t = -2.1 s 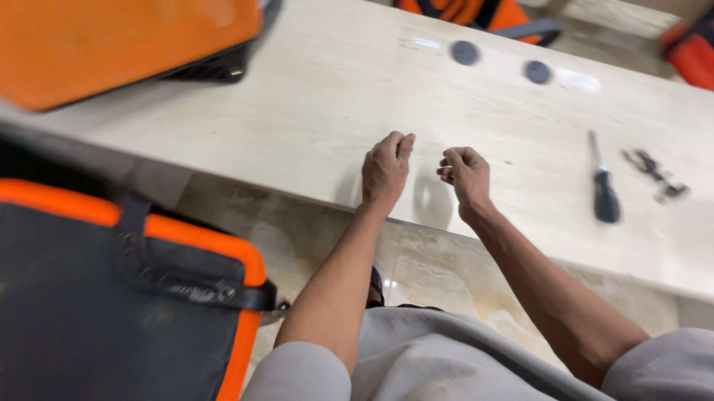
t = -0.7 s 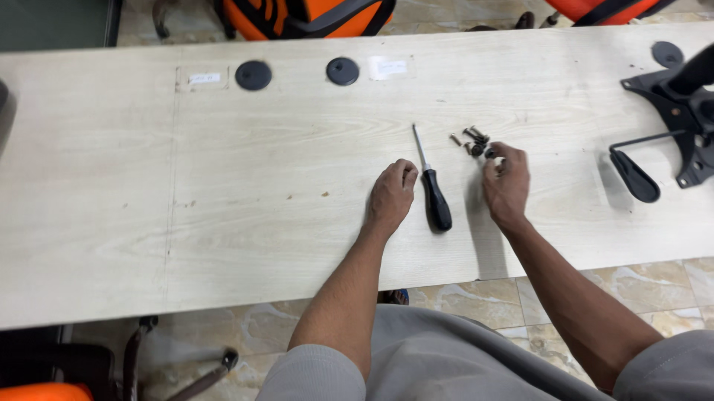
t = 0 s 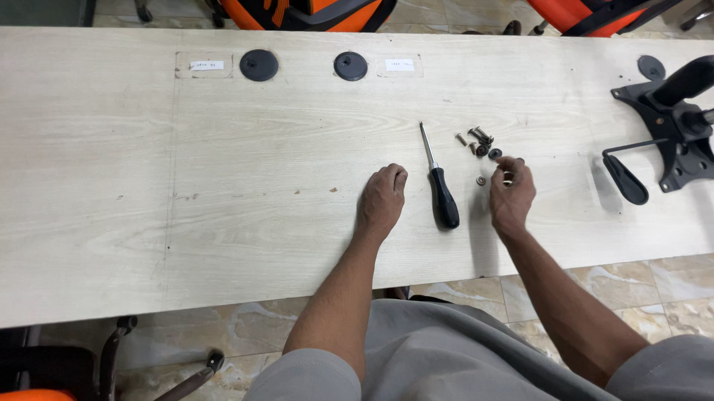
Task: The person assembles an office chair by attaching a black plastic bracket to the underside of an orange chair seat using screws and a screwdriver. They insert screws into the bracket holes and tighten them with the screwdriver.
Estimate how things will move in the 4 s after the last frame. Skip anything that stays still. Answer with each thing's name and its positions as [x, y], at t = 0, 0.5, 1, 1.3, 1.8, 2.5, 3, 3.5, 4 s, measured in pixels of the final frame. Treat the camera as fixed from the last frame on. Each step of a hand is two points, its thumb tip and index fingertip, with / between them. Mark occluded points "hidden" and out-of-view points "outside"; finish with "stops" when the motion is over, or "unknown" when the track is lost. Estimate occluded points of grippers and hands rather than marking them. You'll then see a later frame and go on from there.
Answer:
small metal washer: [481, 180] [481, 180] [481, 180] [481, 180] [481, 178] [482, 174] [492, 164] [492, 168] [485, 170]
round black plastic cap: [495, 154] [473, 158] [504, 149] [518, 149] [547, 150] stops
short black screw: [508, 177] [494, 163] [517, 146] stops
short screw with washer: hidden [485, 160] [504, 138] stops
short screw with washer: hidden hidden hidden [472, 151] [472, 154] hidden hidden [470, 173] [470, 173]
left hand: [406, 174]/[401, 178] [360, 176]/[361, 179] [398, 152]/[396, 157] [453, 143]/[446, 141] [471, 160]/[463, 156] [456, 161]/[455, 152] [466, 173]/[473, 158] [452, 139]/[448, 129] [423, 141]/[418, 134]
right hand: [496, 171]/[495, 162] [459, 159]/[457, 152] [478, 150]/[479, 149] [467, 158]/[466, 153] [468, 160]/[460, 155] [461, 177]/[467, 178] [491, 163]/[489, 158] [491, 167]/[489, 166] [484, 169]/[481, 167]

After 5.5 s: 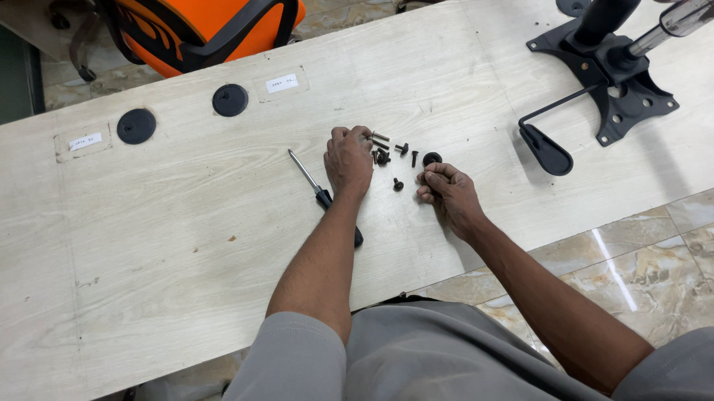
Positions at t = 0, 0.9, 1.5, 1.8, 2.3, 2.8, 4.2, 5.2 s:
small metal washer: [422, 177] [392, 158] [389, 159] [386, 163] [392, 167] [396, 169] [360, 195] [217, 330]
long dark bolt: [378, 144] [370, 162] [370, 175] [367, 178] [378, 181] [383, 183] [348, 219] outside
left hand: [372, 146]/[367, 136] [370, 149]/[369, 143] [378, 171]/[373, 162] [378, 172]/[372, 163] [390, 180]/[385, 173] [396, 182]/[392, 177] [363, 201]/[357, 197] [203, 343]/[206, 329]
right hand: [428, 172]/[425, 171] [395, 156]/[394, 156] [393, 161]/[393, 158] [390, 164]/[390, 162] [397, 167]/[396, 167] [398, 169]/[399, 171] [364, 197]/[358, 196] [215, 328]/[209, 323]

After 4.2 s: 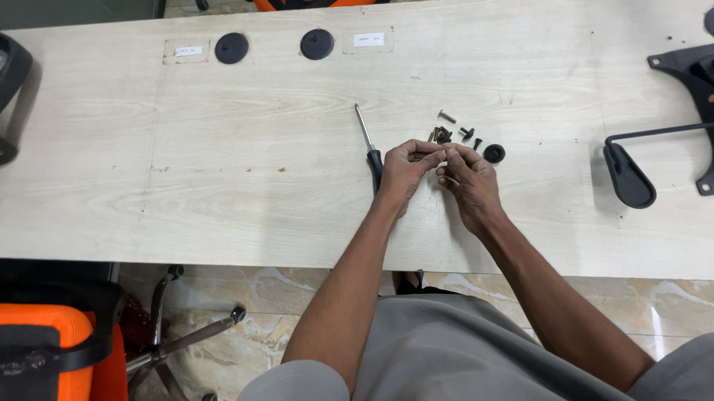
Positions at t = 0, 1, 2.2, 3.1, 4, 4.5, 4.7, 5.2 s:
small metal washer: [445, 148] [286, 230] [43, 318] hidden outside outside outside hidden
long dark bolt: [443, 148] [280, 232] [40, 318] hidden outside outside outside outside
left hand: [447, 154]/[441, 150] [273, 236]/[276, 227] outside outside stops
right hand: [449, 151]/[442, 150] [286, 226]/[281, 222] [33, 319]/[33, 315] [41, 306]/[41, 313] outside outside outside outside

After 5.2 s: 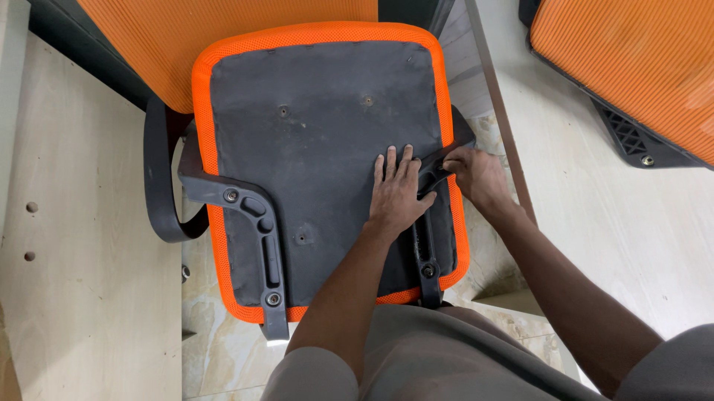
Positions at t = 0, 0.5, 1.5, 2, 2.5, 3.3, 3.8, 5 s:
right hand: [446, 163]/[447, 161] [437, 166]/[447, 166] [439, 164]/[451, 168] [442, 173]/[446, 169] [447, 178]/[448, 170] [458, 172]/[449, 168] [431, 167]/[452, 170] [442, 172]/[446, 166]

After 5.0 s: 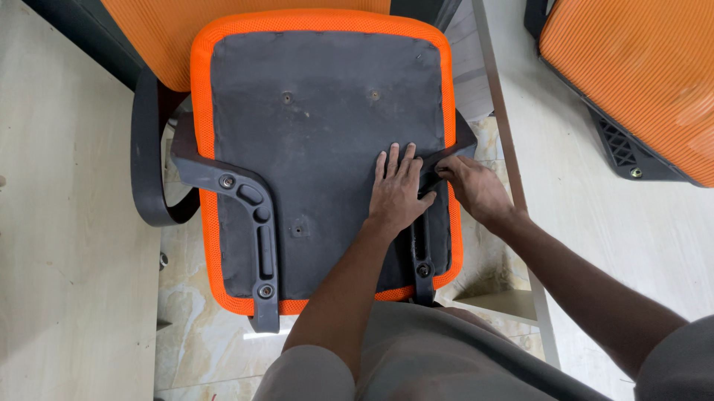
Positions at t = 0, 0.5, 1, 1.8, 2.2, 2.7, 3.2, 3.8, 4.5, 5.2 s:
right hand: [441, 174]/[445, 168] [433, 166]/[450, 171] [438, 176]/[444, 171] [434, 166]/[451, 182] [439, 176]/[454, 175] [435, 172]/[454, 173] [443, 177]/[448, 169] [438, 171]/[454, 170] stops

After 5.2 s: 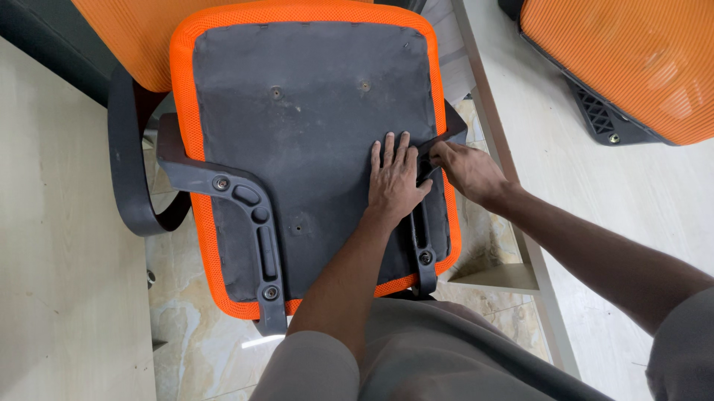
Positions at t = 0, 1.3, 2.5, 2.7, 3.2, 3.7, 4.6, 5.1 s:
right hand: [437, 160]/[442, 158] [428, 146]/[445, 166] [437, 164]/[441, 159] [432, 161]/[445, 160] [432, 169]/[438, 161] [431, 154]/[447, 159] stops

